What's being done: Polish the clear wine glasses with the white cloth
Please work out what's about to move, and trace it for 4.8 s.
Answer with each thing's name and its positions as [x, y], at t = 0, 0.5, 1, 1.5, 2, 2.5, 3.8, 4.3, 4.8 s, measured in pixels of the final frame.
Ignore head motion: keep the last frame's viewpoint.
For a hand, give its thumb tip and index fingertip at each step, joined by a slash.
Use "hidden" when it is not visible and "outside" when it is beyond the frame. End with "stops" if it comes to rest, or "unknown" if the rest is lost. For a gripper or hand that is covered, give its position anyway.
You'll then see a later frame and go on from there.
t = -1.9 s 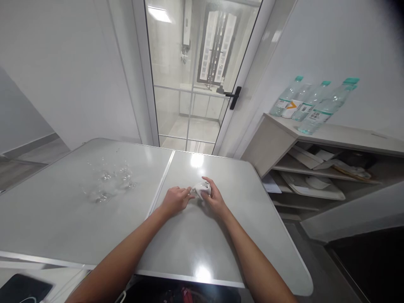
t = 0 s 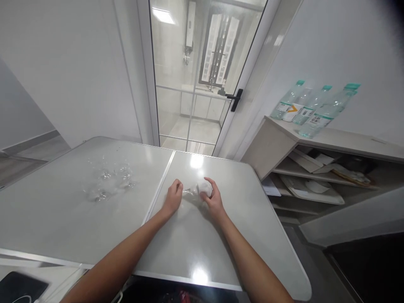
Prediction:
white cloth: [206, 188] [205, 188] [201, 193] [205, 188] [221, 183] [203, 185] [207, 192] [199, 197] [212, 191]
clear wine glass: [194, 190] [196, 188] [195, 191] [195, 188] [199, 184] [198, 184] [201, 192] [205, 191] [207, 202]
left hand: [186, 187]/[181, 191] [187, 185]/[185, 186] [187, 186]/[186, 188] [186, 182]/[183, 188] [189, 186]/[187, 191] [194, 190]/[192, 199] [200, 198]/[196, 204] [199, 199]/[194, 204] [200, 201]/[197, 208]
right hand: [199, 193]/[203, 180] [202, 189]/[205, 179] [201, 189]/[201, 181] [201, 191]/[205, 179] [224, 182]/[226, 176] [217, 185]/[213, 178] [212, 187]/[214, 181] [202, 193]/[207, 183] [227, 188]/[215, 183]

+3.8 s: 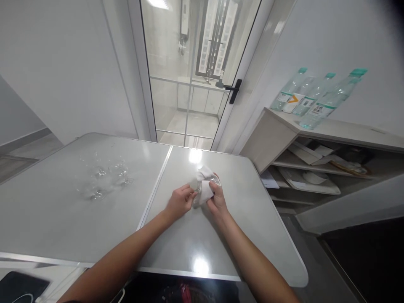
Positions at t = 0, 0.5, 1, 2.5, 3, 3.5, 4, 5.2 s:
white cloth: [205, 187] [197, 192] [210, 186] [189, 203] [189, 203] [203, 188] [191, 193] [187, 203]
clear wine glass: [199, 187] [203, 187] [205, 197] [186, 188] stops
left hand: [198, 193]/[194, 200] [197, 194]/[192, 200] [198, 197]/[195, 203] [190, 184]/[189, 176] [183, 177]/[188, 175] [178, 177]/[183, 172] [182, 180]/[188, 175] [181, 178]/[186, 175]
right hand: [210, 182]/[212, 175] [200, 188]/[205, 178] [225, 182]/[213, 178] [187, 197]/[187, 196] [189, 194]/[191, 198] [211, 179]/[209, 180] [194, 192]/[189, 189] [188, 195]/[188, 198]

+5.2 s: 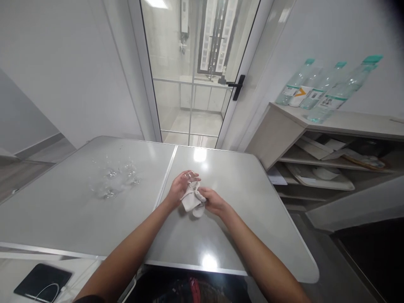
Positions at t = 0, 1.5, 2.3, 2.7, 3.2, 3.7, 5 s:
white cloth: [193, 200] [201, 199] [205, 186] [204, 186] [213, 180] [207, 182] [205, 188]
clear wine glass: [191, 184] [194, 187] [194, 186] [194, 187] [189, 175] [193, 183] [191, 178]
left hand: [187, 177]/[192, 173] [187, 185]/[193, 173] [197, 197]/[194, 178] [199, 199]/[197, 181] [185, 182]/[182, 168] [196, 193]/[193, 176] [184, 181]/[185, 168]
right hand: [194, 192]/[194, 196] [202, 184]/[201, 186] [204, 181]/[206, 181] [202, 181]/[201, 180] [220, 175]/[218, 175] [210, 177]/[206, 176] [207, 182]/[200, 183]

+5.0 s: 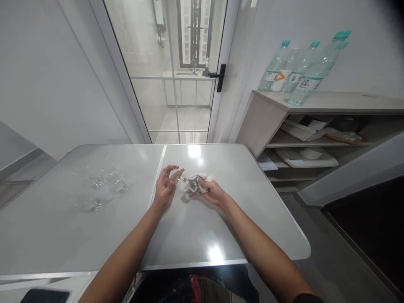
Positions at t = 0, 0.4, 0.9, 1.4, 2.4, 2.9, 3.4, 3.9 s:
white cloth: [196, 185] [200, 183] [202, 180] [203, 185] [194, 184] [188, 200] [209, 194] [209, 194]
left hand: [173, 182]/[174, 167] [167, 176]/[171, 166] [166, 176]/[168, 166] [172, 178]/[169, 167] [180, 184]/[180, 169] [186, 182]/[176, 167] stops
right hand: [198, 179]/[192, 180] [196, 181]/[192, 183] [196, 184]/[193, 173] [199, 182]/[195, 175] [193, 184]/[192, 185] [190, 203]/[181, 191] stops

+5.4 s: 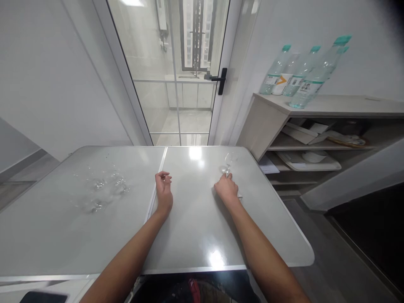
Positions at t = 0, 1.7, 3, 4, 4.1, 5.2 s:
white cloth: [239, 194] [193, 208] [207, 188] [195, 195] [193, 190] [189, 185]
clear wine glass: [118, 186] [161, 173] [182, 182] [166, 177] [165, 177] [152, 173]
left hand: [167, 176]/[169, 175] [156, 172]/[151, 172] [195, 194]/[192, 193] [181, 181]/[170, 187] [180, 181]/[169, 187] [170, 175]/[165, 179]
right hand: [221, 184]/[225, 175] [192, 183]/[189, 177] [214, 180]/[221, 171] [200, 184]/[200, 174] [203, 181]/[204, 174] [200, 184]/[199, 185]

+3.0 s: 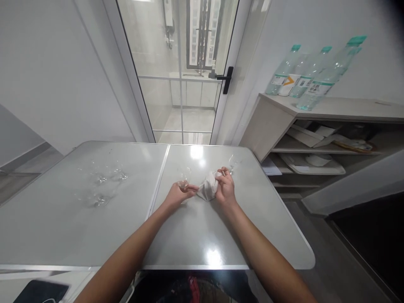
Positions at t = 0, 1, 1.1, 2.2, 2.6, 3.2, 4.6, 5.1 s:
white cloth: [209, 187] [197, 193] [195, 188] [191, 184] [202, 191] hidden [199, 187] [196, 188]
clear wine glass: [184, 180] [169, 175] [168, 175] [154, 170] [182, 178] [184, 180] stops
left hand: [197, 193]/[194, 191] [183, 180]/[172, 185] [182, 179]/[171, 184] [172, 173]/[167, 176] [190, 189]/[186, 191] [182, 185]/[182, 179] [177, 177]/[174, 182] [175, 174]/[172, 180]
right hand: [216, 179]/[223, 171] [202, 183]/[202, 173] [205, 180]/[206, 173] [202, 183]/[201, 184] [201, 187]/[204, 186] unknown

